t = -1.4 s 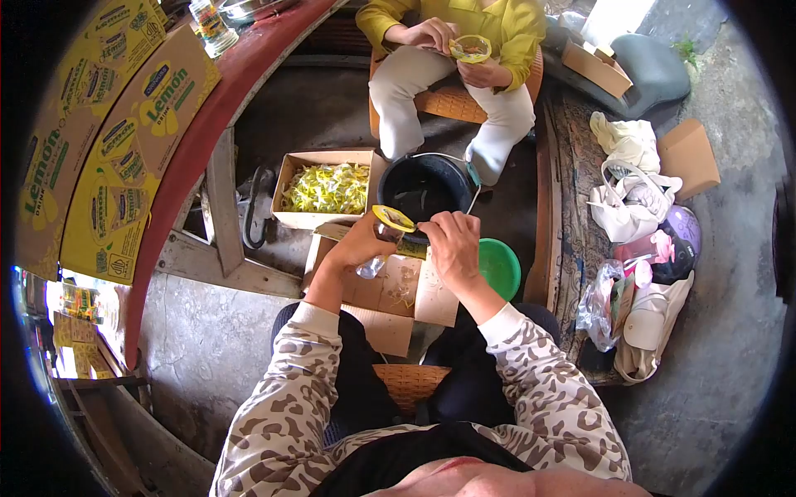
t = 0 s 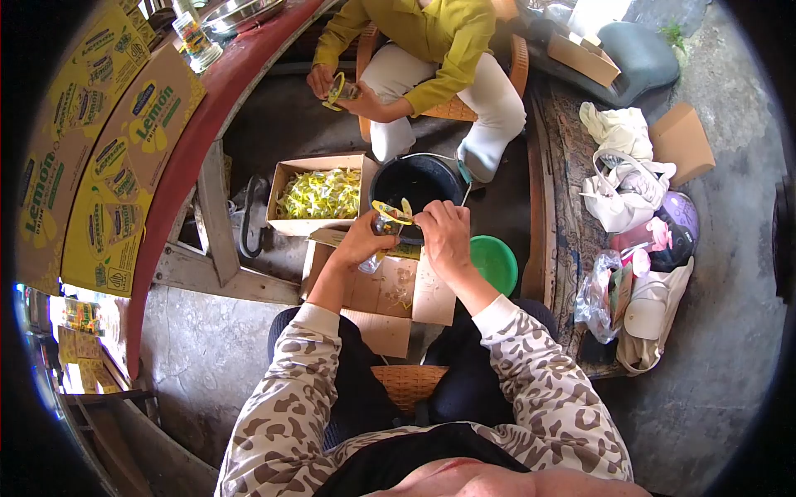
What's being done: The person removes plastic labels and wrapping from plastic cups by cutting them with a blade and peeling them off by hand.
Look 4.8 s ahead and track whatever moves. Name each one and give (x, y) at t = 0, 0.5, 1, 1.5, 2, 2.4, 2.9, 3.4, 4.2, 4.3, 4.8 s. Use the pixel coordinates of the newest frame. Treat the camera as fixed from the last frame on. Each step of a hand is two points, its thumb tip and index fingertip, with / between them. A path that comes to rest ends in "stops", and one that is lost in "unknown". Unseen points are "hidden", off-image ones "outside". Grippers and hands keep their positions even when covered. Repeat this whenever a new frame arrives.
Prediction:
clear plastic cup with yellow rim: (383, 232) (388, 211) (392, 207) (390, 198) (395, 215) (398, 201) (394, 209) stops
thin metal cutter blade: (409, 221) (416, 217) (423, 208) (417, 200) (418, 201) stops
left hand: (397, 242)/(394, 221) (393, 228)/(379, 202) (403, 222)/(385, 197) (401, 212)/(384, 194) (408, 221)/(403, 204) (406, 215)/(397, 193) (409, 218)/(396, 203) (408, 211)/(401, 199) (408, 206)/(403, 194) (408, 204)/(401, 191) (412, 220)/(404, 202)
right hand: (422, 225)/(418, 222) (428, 218)/(424, 215) (434, 212)/(432, 210) (434, 206)/(428, 202) (433, 206)/(428, 201) (440, 203)/(438, 202) (434, 203)/(431, 202) (435, 201)/(431, 200) (443, 199)/(443, 199) (445, 198)/(444, 198) (435, 202)/(433, 202)

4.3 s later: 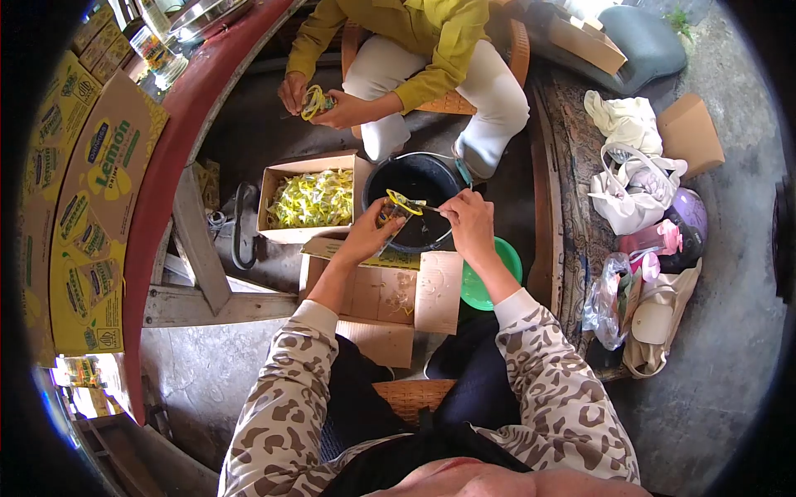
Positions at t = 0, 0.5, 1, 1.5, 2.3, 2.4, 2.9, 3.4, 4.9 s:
clear plastic cup with yellow rim: (394, 220) (394, 224) (375, 256) (379, 282) (376, 291) (377, 290) (369, 297) (367, 308) (331, 263)
thin metal cutter blade: (425, 207) (421, 214) (407, 267) (409, 346) (389, 392) (386, 392) hidden hidden (408, 317)
left hand: (404, 220)/(396, 203) (409, 238)/(400, 216) (388, 264)/(382, 242) (391, 299)/(375, 267) (385, 315)/(370, 278) (386, 309)/(366, 273) (383, 316)/(371, 285) (382, 328)/(379, 307) (334, 287)/(324, 249)
right hand: (445, 211)/(444, 211) (434, 217)/(432, 218) (422, 246)/(419, 246) (424, 273)/(419, 274) (416, 301)/(413, 302) (416, 301)/(412, 301) (412, 303)/(407, 301) (412, 309)/(408, 309) (431, 289)/(429, 287)

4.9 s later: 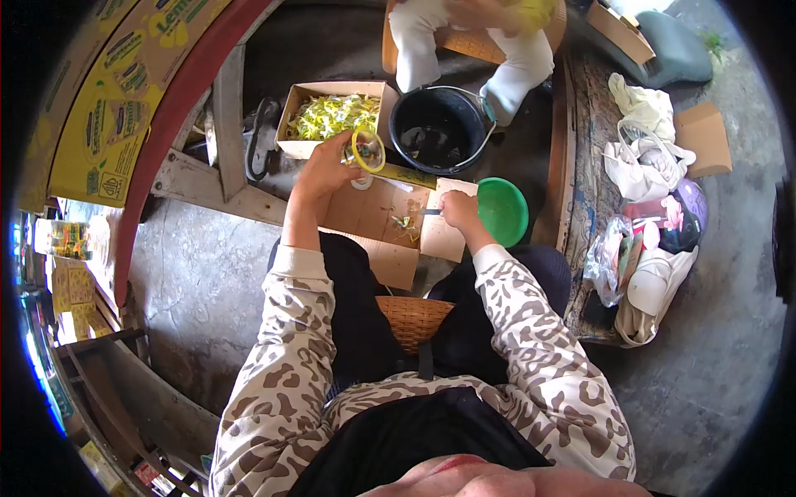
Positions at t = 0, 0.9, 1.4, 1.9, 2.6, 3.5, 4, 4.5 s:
clear plastic cup with yellow rim: (363, 152) (357, 123) (356, 122) (360, 123) (325, 105) (326, 103) (329, 102) (335, 103)
left hand: (361, 174)/(358, 138) (363, 143)/(348, 117) (360, 141)/(345, 114) (364, 141)/(351, 115) (335, 117)/(313, 102) (338, 114)/(316, 105) (342, 114)/(317, 104) (351, 116)/(317, 94)
right hand: (444, 211)/(443, 209) (424, 213)/(425, 209) (385, 232)/(383, 229) (402, 234)/(406, 234) (334, 153)/(337, 147) (423, 158)/(426, 155) (379, 98)/(382, 95) (389, 234)/(395, 233)

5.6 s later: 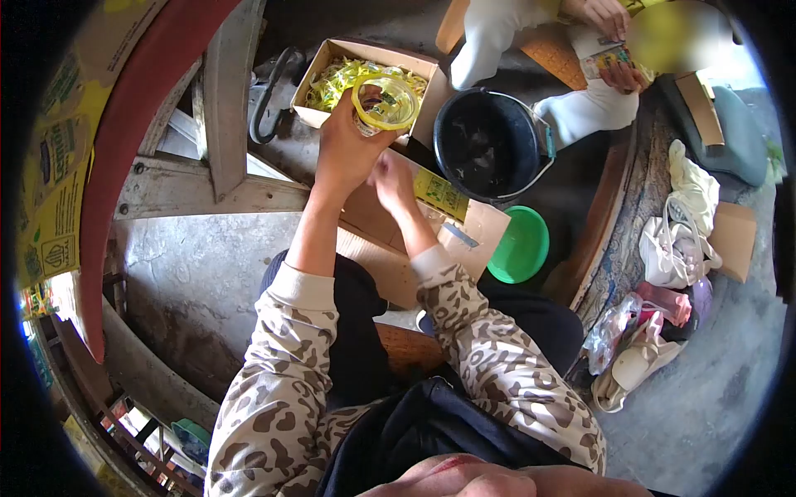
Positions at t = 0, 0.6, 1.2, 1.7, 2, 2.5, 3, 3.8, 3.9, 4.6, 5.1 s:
clear plastic cup with yellow rim: (383, 106) (390, 103) (420, 122) (428, 141) (455, 177) (488, 220) (473, 207) (457, 216) (457, 226) (493, 232) (453, 166)
thin metal cutter blade: (460, 235) (460, 235) (459, 235) (435, 244) (498, 213) (549, 222) (530, 233) (533, 252) (535, 235) (531, 220) (522, 221)
left hand: (399, 128)/(372, 93) (408, 133)/(381, 89) (433, 160)/(421, 103) (425, 178)/(429, 115) (456, 214)/(461, 157) (488, 248)/(497, 202) (476, 237)/(478, 186) (474, 214)/(478, 190) (471, 210)/(479, 199) (470, 192)/(479, 205) (422, 163)/(433, 189)
right hand: (365, 163)/(367, 166) (473, 237)/(485, 227) (471, 238)/(477, 235) (456, 245)/(453, 238) (504, 222)/(510, 216) (537, 232)/(545, 226) (528, 238)/(533, 236) (530, 246)/(532, 238) (528, 238)/(533, 235) (518, 233)/(524, 228) (512, 231)/(517, 228)

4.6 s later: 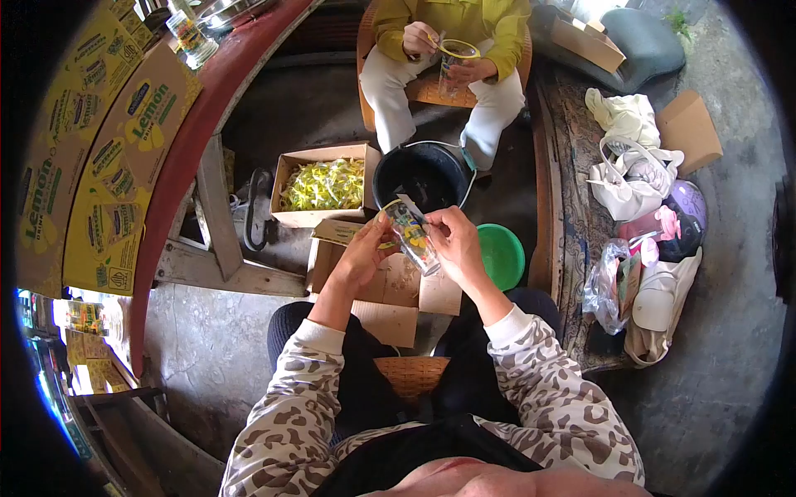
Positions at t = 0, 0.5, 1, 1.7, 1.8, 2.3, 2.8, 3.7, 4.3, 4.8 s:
clear plastic cup with yellow rim: (410, 235) (369, 205) (357, 203) (355, 208) (356, 210) (354, 226) (348, 246) (351, 244) (357, 249) (360, 258)
thin metal cutter blade: (412, 206) (409, 211) (395, 233) (390, 235) (390, 235) (385, 257) (383, 273) (391, 265) (397, 268) (404, 269)
left hand: (381, 214)/(396, 222) (347, 211)/(363, 226) (334, 217)/(353, 229) (337, 224)/(354, 234) (340, 225)/(356, 235) (346, 243)/(358, 252) (332, 263)/(348, 266) (336, 258)/(352, 252) (348, 252)/(364, 252) (359, 260)/(370, 256)
right hand: (428, 227)/(429, 221) (425, 229)/(426, 224) (407, 252)/(405, 242) (405, 254)/(401, 243) (406, 254)/(402, 243) (400, 263)/(397, 254) (396, 291)/(394, 283) (412, 288)/(410, 280) (414, 283)/(413, 279) (415, 280)/(415, 274)

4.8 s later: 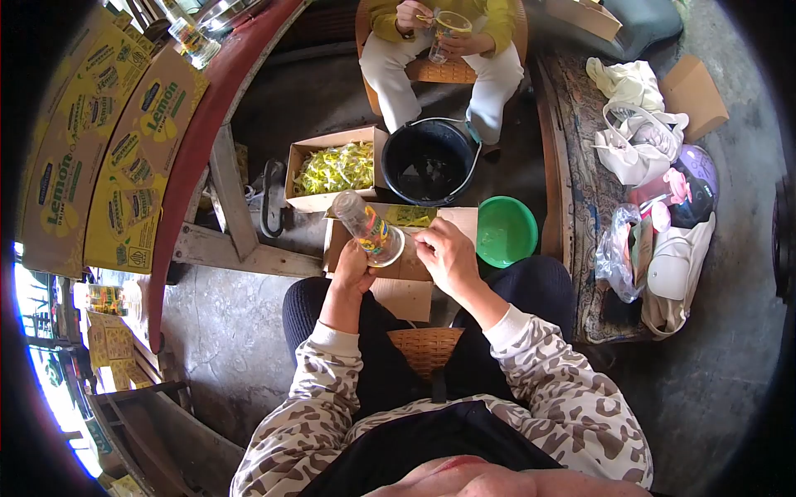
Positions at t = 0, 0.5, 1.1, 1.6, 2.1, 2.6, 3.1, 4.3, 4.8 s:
clear plastic cup with yellow rim: (368, 229) (405, 251) (403, 244) (402, 248) (406, 253) (407, 251) (393, 234) (409, 251) (405, 248)
thin metal cutter blade: (409, 235) (411, 222) (412, 226) (403, 227) (406, 224) (408, 220) (410, 228) (406, 213) (417, 199)
left hand: (367, 230)/(377, 226) (376, 227)/(386, 242) (400, 243)/(394, 238) (403, 244)/(399, 240) (403, 248)/(402, 244) (404, 249)/(403, 241) (399, 243)/(373, 213) (389, 229)/(398, 215) (388, 225)/(386, 227)
right hand: (420, 244)/(419, 238) (430, 237)/(429, 233) (424, 238)/(424, 234) (416, 247)/(413, 236) (419, 241)/(419, 237) (422, 237)/(423, 231) (420, 239)/(420, 233) (423, 232)/(424, 226) (435, 220)/(436, 213)

